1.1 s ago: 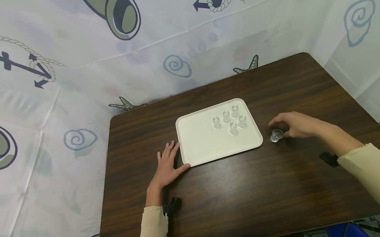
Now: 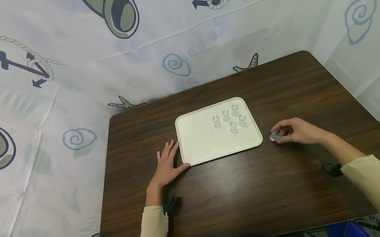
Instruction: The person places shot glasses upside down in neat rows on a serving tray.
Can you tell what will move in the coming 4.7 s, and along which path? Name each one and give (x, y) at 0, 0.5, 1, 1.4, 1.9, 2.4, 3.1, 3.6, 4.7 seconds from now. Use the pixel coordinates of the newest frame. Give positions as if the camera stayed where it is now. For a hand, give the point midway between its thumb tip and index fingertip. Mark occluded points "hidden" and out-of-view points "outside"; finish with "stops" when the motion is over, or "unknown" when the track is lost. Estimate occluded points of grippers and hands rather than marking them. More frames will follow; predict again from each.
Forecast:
clear shot glass: (275, 135) (275, 124) (259, 112) (242, 113) (227, 128) hidden hidden hidden (221, 132)
right hand: (269, 137) (268, 127) (255, 114) (238, 116) (224, 126) (224, 131) (219, 133) (219, 133) (219, 127)

